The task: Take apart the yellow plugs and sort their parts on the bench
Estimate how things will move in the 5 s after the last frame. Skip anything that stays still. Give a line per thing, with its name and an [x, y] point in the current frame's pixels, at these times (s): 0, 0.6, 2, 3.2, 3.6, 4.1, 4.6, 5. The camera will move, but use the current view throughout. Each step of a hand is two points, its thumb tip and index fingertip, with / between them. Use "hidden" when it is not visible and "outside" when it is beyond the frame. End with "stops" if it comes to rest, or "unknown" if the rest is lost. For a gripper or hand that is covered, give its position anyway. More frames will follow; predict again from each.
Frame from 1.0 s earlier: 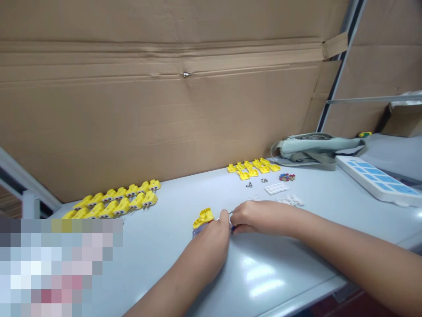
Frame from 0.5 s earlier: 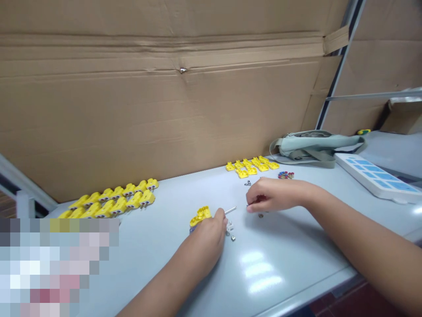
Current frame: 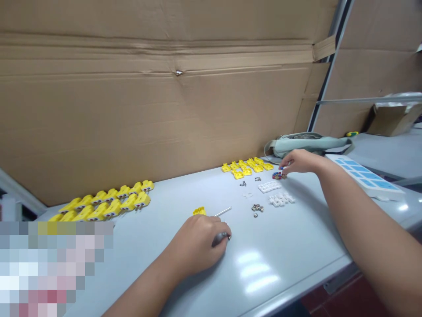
yellow plug shell half: [199, 212] [199, 212] [199, 212] [198, 216] [198, 217] [190, 210] [215, 184] [224, 178]
left hand: [222, 238]/[231, 244] [241, 225]/[246, 230] [188, 205]/[202, 206] [191, 215]/[204, 210] [192, 219]/[206, 213] [187, 198]/[189, 192] [149, 206]/[152, 199] [149, 206]/[157, 198]
right hand: [284, 173]/[280, 170] [278, 165]/[275, 167] [271, 190]/[262, 184] [294, 199]/[286, 193] [257, 178]/[255, 180] [201, 214]/[195, 210] [222, 183]/[223, 185] [226, 181]/[227, 176]

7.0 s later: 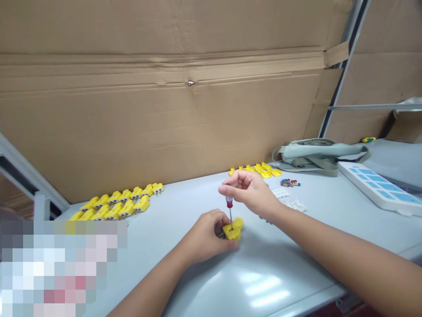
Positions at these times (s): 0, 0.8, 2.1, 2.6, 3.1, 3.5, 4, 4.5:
screwdriver with purple and red handle: [229, 203] [229, 198] [217, 205] [214, 205] [221, 206] [219, 203] [227, 208] [229, 190]
left hand: [238, 245]/[229, 234] [235, 244]/[229, 232] [228, 246]/[239, 231] [227, 245]/[237, 236] [231, 245]/[237, 232] [232, 246]/[238, 231] [233, 233]/[238, 233] [231, 229]/[233, 233]
right hand: [219, 190]/[228, 189] [227, 178]/[217, 194] [214, 213]/[210, 211] [212, 216]/[215, 217] [221, 221]/[227, 221] [220, 215]/[221, 224] [226, 223]/[230, 218] [225, 201]/[225, 203]

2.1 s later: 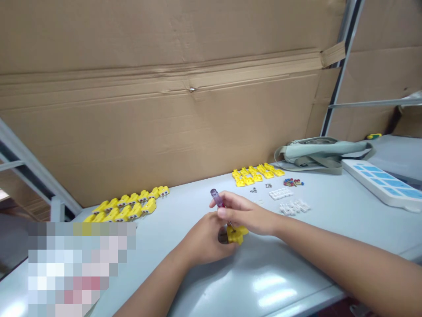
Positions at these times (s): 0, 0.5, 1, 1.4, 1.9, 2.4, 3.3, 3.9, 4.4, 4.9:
screwdriver with purple and red handle: [220, 204] [217, 205] [223, 206] [221, 203] [229, 208] [230, 191] [244, 187] [265, 181] [226, 220] [227, 218]
yellow plug with metal pins: [237, 233] [236, 234] [236, 232] [236, 233] [236, 235] [235, 235] [234, 234] [234, 233] [233, 226] [231, 225]
left hand: [232, 244]/[242, 229] [231, 243]/[240, 235] [235, 243]/[240, 231] [236, 244]/[241, 230] [237, 231]/[241, 231] [234, 228]/[237, 232] [228, 215]/[231, 211] [235, 251]/[230, 233] [233, 238]/[226, 229] [231, 238]/[224, 230]
right hand: [217, 211]/[213, 210] [215, 214]/[219, 215] [224, 219]/[230, 220] [223, 213]/[224, 223] [229, 221]/[233, 217] [227, 200]/[228, 202] [247, 190]/[244, 191] [266, 187]/[269, 188] [232, 240]/[226, 222] [232, 234]/[224, 224]

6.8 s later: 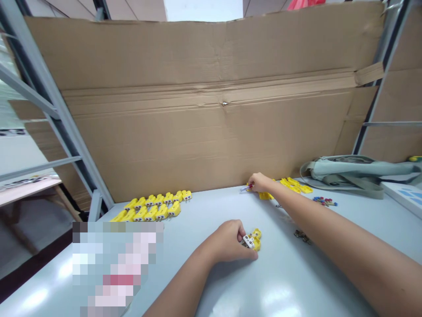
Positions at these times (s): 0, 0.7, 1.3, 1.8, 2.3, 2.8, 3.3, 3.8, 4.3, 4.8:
screwdriver with purple and red handle: [249, 188] [247, 169] [264, 208] [266, 208] [252, 219] [248, 227] [256, 219] [265, 209] [269, 209] [268, 207]
yellow plug with metal pins: [252, 240] [253, 240] [260, 240] [260, 240] [258, 241] [259, 241] [261, 242] [262, 242] [258, 246] [260, 241]
left hand: [257, 259]/[244, 241] [255, 258]/[246, 241] [261, 254]/[261, 239] [265, 255]/[262, 240] [265, 250]/[261, 241] unknown
right hand: [249, 190]/[248, 187] [248, 173]/[245, 173] [263, 210]/[260, 191] [264, 209]/[261, 193] [251, 224]/[242, 214] [251, 235]/[237, 228] [254, 225]/[246, 218] [256, 195]/[260, 193] [272, 195]/[279, 200] [269, 193]/[264, 197]

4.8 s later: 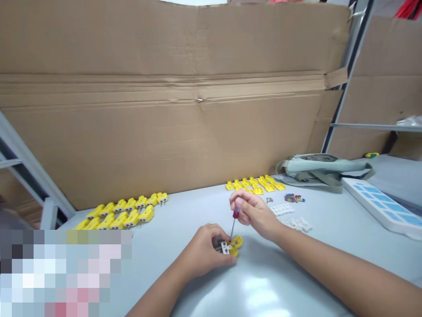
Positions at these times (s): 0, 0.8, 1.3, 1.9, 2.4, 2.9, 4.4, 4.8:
screwdriver with purple and red handle: [235, 215] [235, 218] [232, 219] [233, 219] [228, 224] [227, 227] [226, 227] [244, 211]
yellow plug with metal pins: [231, 247] [237, 253] [239, 255] [233, 250] [232, 250] [230, 249] stops
left hand: [235, 263]/[232, 248] [243, 273]/[237, 250] [241, 272]/[237, 252] [236, 267]/[236, 247] [233, 267]/[234, 247] [230, 266]/[231, 248] [230, 233]/[224, 242] [230, 226]/[229, 225]
right hand: [236, 201]/[234, 203] [231, 211]/[229, 210] [233, 212]/[221, 216] [230, 225]/[226, 219] [228, 233]/[230, 236] [228, 239]/[230, 236] [231, 243]/[228, 238] [245, 212]/[238, 214]

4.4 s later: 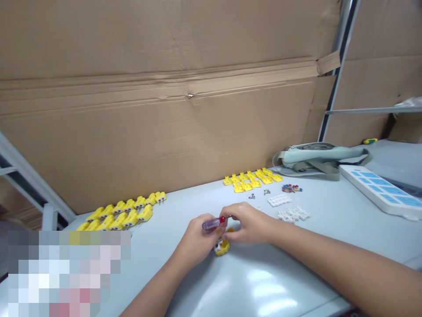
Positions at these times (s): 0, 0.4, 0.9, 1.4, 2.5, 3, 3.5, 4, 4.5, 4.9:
screwdriver with purple and red handle: [221, 220] [239, 203] [252, 195] [237, 193] [231, 215] [232, 212] [232, 211] [228, 215] stops
left hand: [225, 225]/[220, 235] [224, 219]/[224, 218] [231, 248]/[229, 231] [230, 255]/[233, 239] [233, 254]/[233, 242] [235, 255]/[234, 242] [235, 257]/[234, 242] [235, 258]/[234, 243] [234, 256]/[235, 242] [230, 254]/[237, 240]
right hand: [226, 236]/[223, 231] [240, 205]/[234, 207] [255, 199]/[252, 199] [233, 190]/[228, 199] [225, 203]/[230, 198] [233, 194]/[231, 204] [232, 193]/[219, 203] [226, 211]/[221, 212] [225, 219]/[223, 220] [224, 231]/[229, 223]

